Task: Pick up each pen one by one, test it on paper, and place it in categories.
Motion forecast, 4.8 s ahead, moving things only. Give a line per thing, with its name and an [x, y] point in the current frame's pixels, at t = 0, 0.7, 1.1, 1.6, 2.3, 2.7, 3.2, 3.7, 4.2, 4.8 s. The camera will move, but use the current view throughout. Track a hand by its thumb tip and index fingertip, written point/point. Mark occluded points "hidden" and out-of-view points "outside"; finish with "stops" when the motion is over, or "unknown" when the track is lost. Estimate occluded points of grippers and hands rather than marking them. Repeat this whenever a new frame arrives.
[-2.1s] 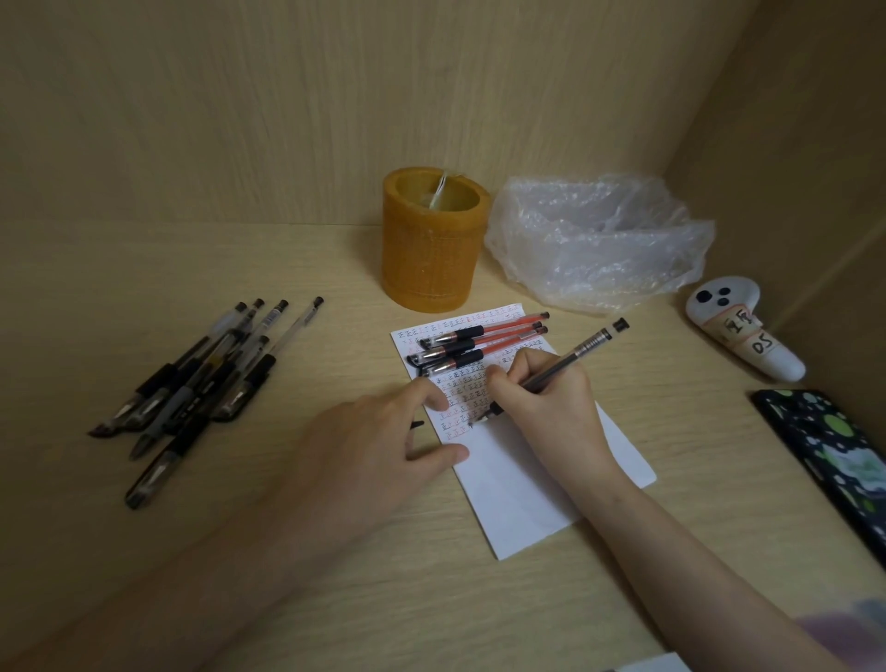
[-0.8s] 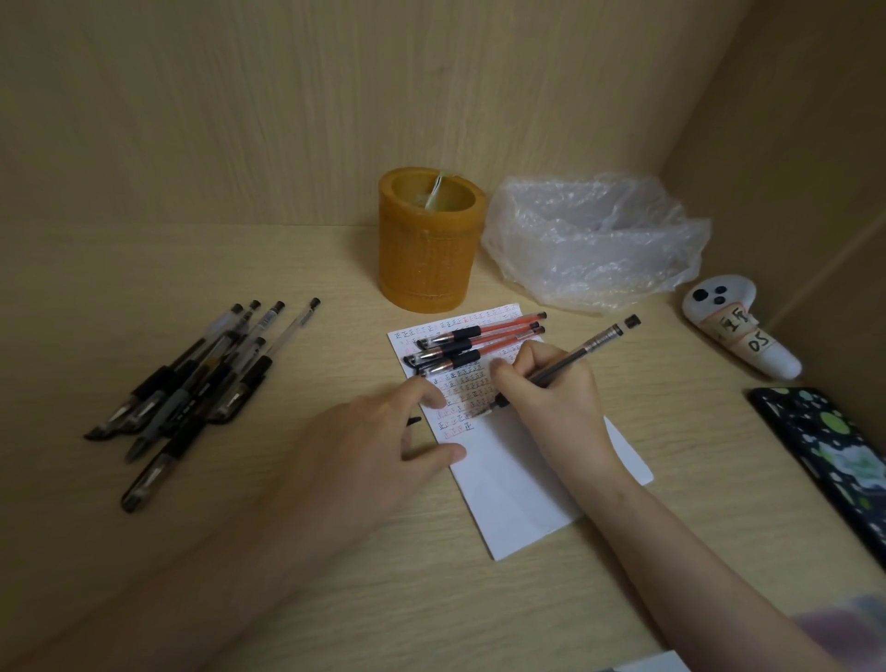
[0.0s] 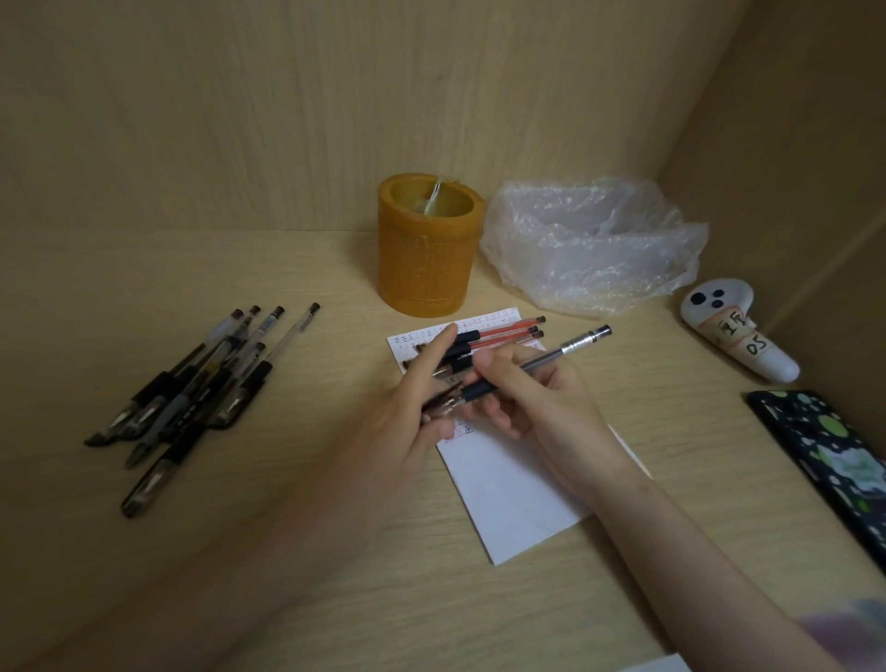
black gel pen: [519, 370] [484, 358] [480, 313] [443, 323] stops
clear gel pen with black grip: [269, 362] [269, 362] [269, 362] [317, 334] [446, 376] [467, 364] [467, 372] [510, 364] [564, 363] [552, 368]
left hand: [456, 414]/[467, 316] [446, 391]/[441, 351] [361, 349]/[355, 351] [288, 372]/[320, 314] [454, 387]/[456, 362] [445, 383]/[444, 390] [461, 385]/[460, 410] [481, 419]/[452, 417] [473, 451]/[456, 420] [474, 446]/[459, 415]
right hand: [476, 354]/[471, 382] [448, 371]/[443, 379] [460, 305]/[456, 318] [483, 333]/[496, 300] [453, 358]/[431, 366] [506, 328]/[473, 340] [513, 318]/[481, 346] [474, 352]/[487, 348] [474, 354]/[501, 401] [485, 372]/[505, 412]

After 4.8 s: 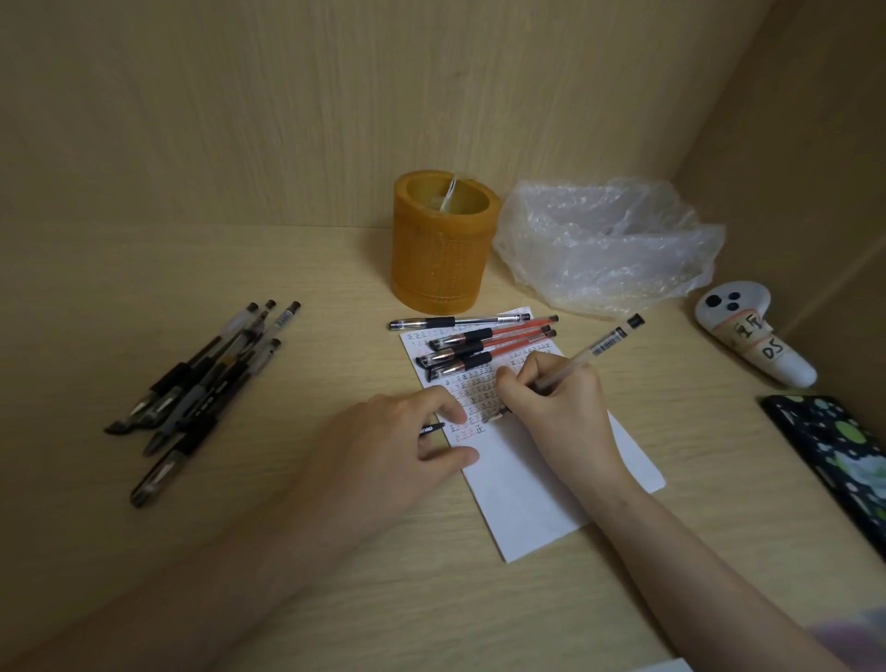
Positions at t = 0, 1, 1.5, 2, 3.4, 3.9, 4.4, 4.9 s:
clear gel pen with black grip: [568, 367] [565, 369] [565, 371] [564, 372] [587, 369] [535, 360] [534, 365] [526, 371]
left hand: [487, 444]/[472, 412] [487, 446]/[471, 417] [489, 444]/[474, 413] [486, 444]/[472, 411] [477, 427]/[469, 386] [457, 415]/[476, 347] [465, 412]/[482, 338] [465, 414]/[486, 342]
right hand: [498, 370]/[518, 410] [497, 378]/[526, 410] [499, 373]/[524, 410] [494, 374]/[522, 412] [496, 348]/[513, 377] [501, 345]/[500, 377] [490, 351]/[498, 374] [475, 375]/[478, 386]

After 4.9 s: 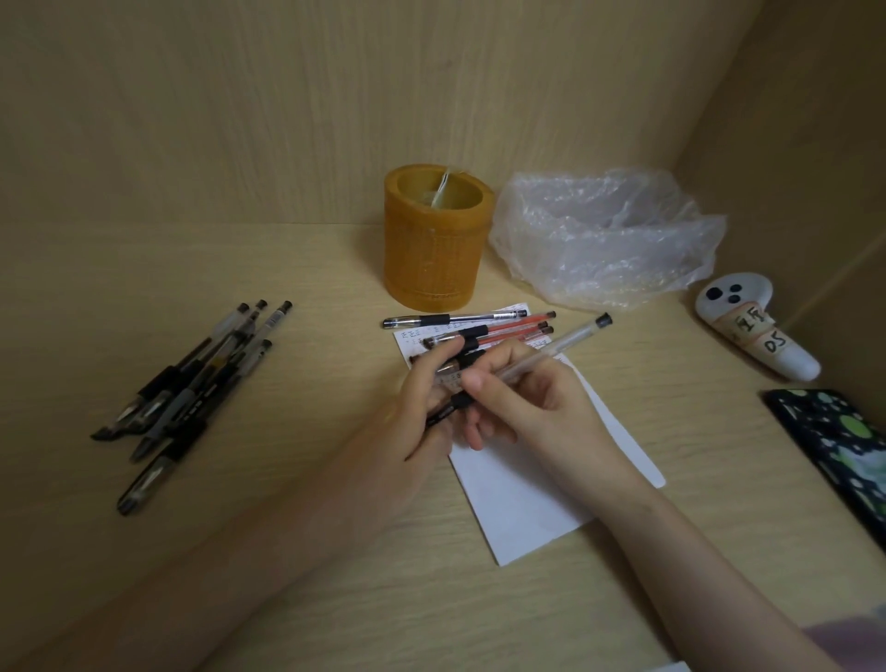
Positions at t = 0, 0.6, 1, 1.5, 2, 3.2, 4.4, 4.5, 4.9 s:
clear gel pen with black grip: [519, 370] [509, 355] [505, 352] [481, 322] [467, 329] stops
black-grip gel pen with barcode: [251, 348] [251, 348] [251, 348] hidden hidden [436, 351] [559, 319] [549, 335] [560, 359]
left hand: [458, 414]/[479, 340] [453, 386]/[446, 420] [455, 389]/[449, 428] [350, 331]/[359, 327] [257, 347]/[280, 315] [462, 377]/[448, 324] [478, 415]/[444, 401] [487, 432]/[454, 407] [489, 445]/[456, 403]
right hand: [467, 375]/[471, 386] [468, 366]/[456, 366] [462, 364]/[458, 374] [459, 310]/[457, 329] [486, 332]/[491, 296] [479, 317]/[457, 321] [548, 289]/[503, 297] [522, 304]/[491, 334] [483, 350]/[511, 387]

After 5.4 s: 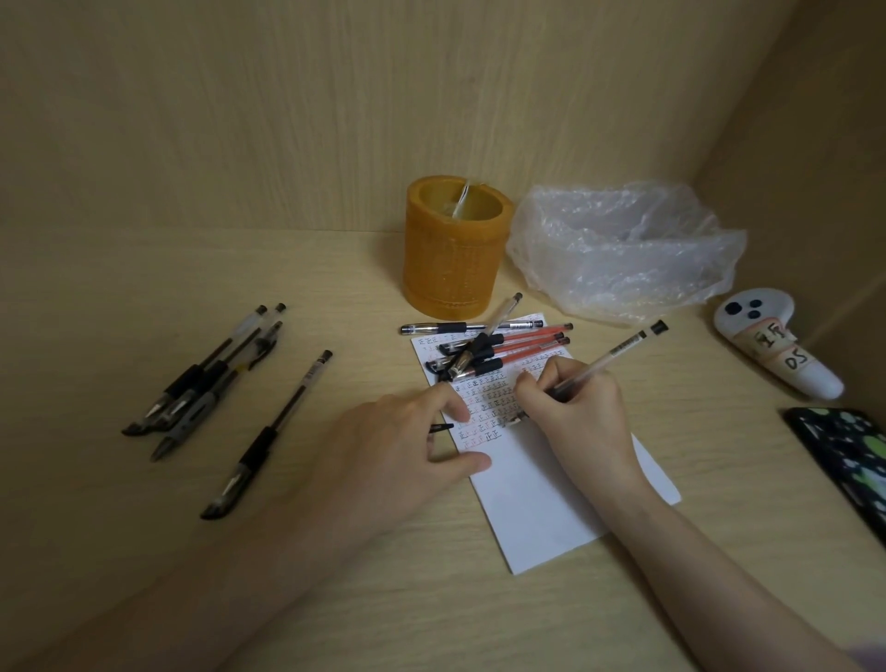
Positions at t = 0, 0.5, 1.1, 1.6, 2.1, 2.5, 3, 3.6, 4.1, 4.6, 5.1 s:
black-grip gel pen with barcode: [584, 373] [581, 374] [582, 375] [582, 376] [582, 376] [581, 377] [593, 374] [575, 372] [540, 360] [526, 363] [529, 343]
left hand: [503, 453]/[476, 411] [502, 453]/[475, 409] [503, 452]/[476, 408] [502, 451]/[476, 409] [500, 450]/[477, 409] [502, 448]/[479, 405] [503, 448]/[479, 403] [475, 433]/[484, 366] [476, 403]/[498, 369] [474, 395]/[464, 437] [435, 350]/[418, 364]
right hand: [517, 376]/[544, 416] [512, 377]/[535, 417] [513, 380]/[538, 417] [514, 379]/[537, 416] [512, 383]/[535, 419] [510, 382]/[536, 419] [519, 377]/[542, 411] [520, 345]/[493, 382] [489, 365]/[480, 416] [493, 378]/[483, 371] [507, 335]/[505, 346]

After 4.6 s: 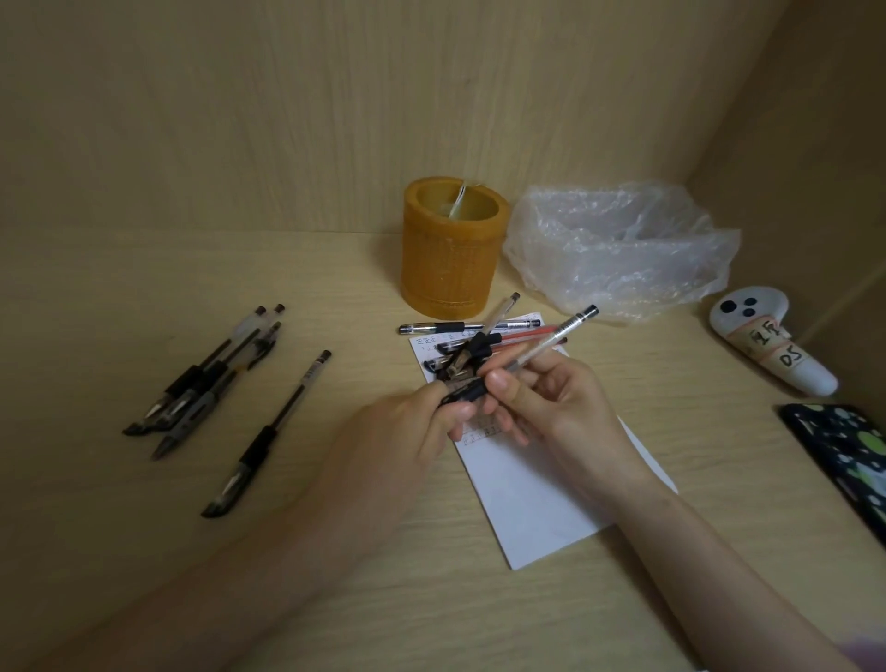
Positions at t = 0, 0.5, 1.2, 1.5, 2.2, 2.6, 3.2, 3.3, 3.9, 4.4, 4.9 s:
black-grip gel pen with barcode: [521, 358] [525, 340] [503, 339] stops
black gel pen: [267, 434] [267, 434] [414, 358] [449, 387] [491, 368] [534, 362] [590, 362] [586, 363] stops
left hand: [471, 393]/[461, 434] [433, 349]/[415, 362] [426, 359]/[419, 326] [482, 387]/[451, 354] [467, 388]/[462, 403] [503, 424]/[473, 405] [492, 456]/[471, 425] stops
right hand: [490, 375]/[480, 369] [504, 333]/[502, 345] [490, 340]/[472, 356] [491, 337]/[474, 358] [550, 322]/[529, 332] [501, 350]/[504, 359] [499, 360]/[538, 401] [508, 365]/[536, 410] [510, 373]/[528, 416] stops

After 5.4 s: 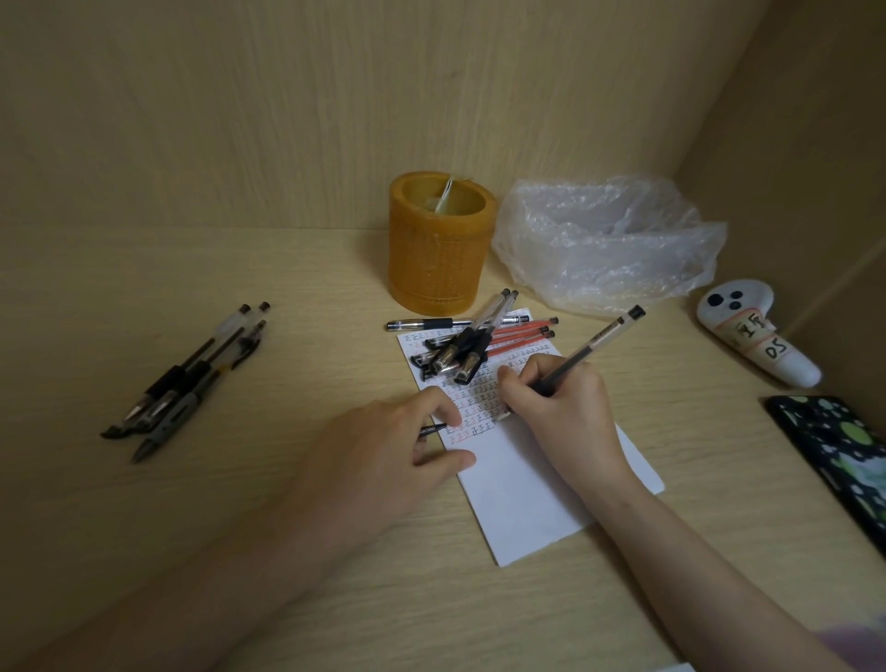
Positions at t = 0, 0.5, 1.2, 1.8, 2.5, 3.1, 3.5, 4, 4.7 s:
black gel pen: [570, 363] [568, 363] [568, 362] [604, 356] [563, 363] [509, 371] [479, 344] [475, 336] [441, 319]
gray retractable pen: [195, 395] [195, 395] [195, 395] [195, 395] [195, 395] [195, 395] [195, 395] [195, 395] [312, 338]
left hand: [482, 448]/[464, 419] [480, 450]/[459, 422] [481, 450]/[462, 419] [469, 420]/[463, 394] [474, 419]/[474, 326] [463, 402]/[456, 424] [458, 379]/[446, 405] [340, 347]/[347, 327] [303, 349]/[314, 330]
right hand: [500, 370]/[517, 410] [498, 376]/[519, 412] [498, 375]/[521, 413] [524, 328]/[527, 377] [501, 347]/[538, 379] [486, 361]/[460, 373] [464, 333]/[465, 357] [463, 307]/[504, 280] [491, 338]/[487, 312]

